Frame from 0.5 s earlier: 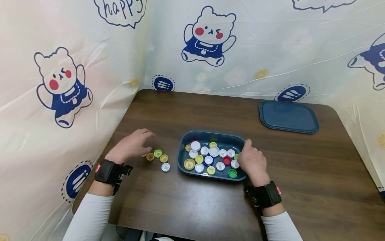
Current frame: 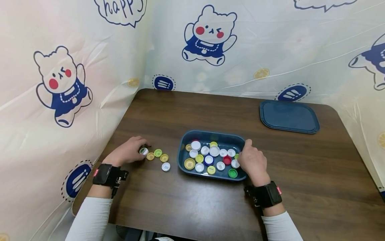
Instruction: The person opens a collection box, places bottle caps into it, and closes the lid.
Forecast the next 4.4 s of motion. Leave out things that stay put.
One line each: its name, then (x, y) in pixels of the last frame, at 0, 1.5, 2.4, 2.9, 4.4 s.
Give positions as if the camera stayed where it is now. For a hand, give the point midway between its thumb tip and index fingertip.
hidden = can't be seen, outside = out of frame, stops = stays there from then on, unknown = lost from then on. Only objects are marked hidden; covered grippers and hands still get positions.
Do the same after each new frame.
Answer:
white bottle cap with green print: (144, 151) (192, 154) stops
gold bottle cap: (150, 156) hidden (150, 156) (148, 156) (191, 148)
left hand: (140, 152) (181, 142) (148, 158) (146, 156) (166, 142)

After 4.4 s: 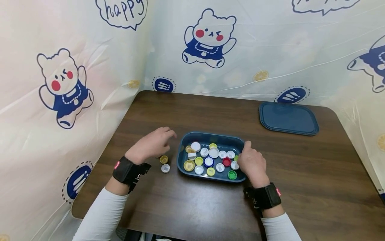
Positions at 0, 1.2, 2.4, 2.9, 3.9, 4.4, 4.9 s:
lime green bottle cap: hidden (163, 143) (199, 160) stops
gold bottle cap: (164, 159) (164, 159) hidden (164, 159) (166, 150) (195, 151) (202, 153)
left hand: (166, 143) (162, 148) (188, 149) (162, 156) (164, 155) (192, 156) (195, 153)

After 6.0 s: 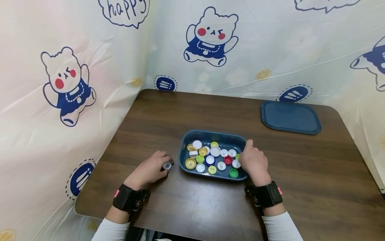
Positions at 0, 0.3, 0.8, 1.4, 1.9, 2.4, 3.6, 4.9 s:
blue box lid: (291, 117) (291, 117) (291, 117) (291, 117) (291, 117) (291, 117) (288, 119) (240, 112)
blue collection box: (214, 156) (214, 156) (214, 156) (214, 156) (214, 156) (213, 155) (206, 159) (206, 159)
small white bottle cap: (167, 165) (166, 161) (195, 154) (202, 157) (209, 160) stops
left hand: (164, 168) (165, 164) (189, 156) (198, 147) (180, 141) (178, 144) (178, 147) (186, 116)
right hand: (240, 151) (240, 151) (240, 151) (240, 150) (240, 150) (238, 148) (261, 122) (277, 112)

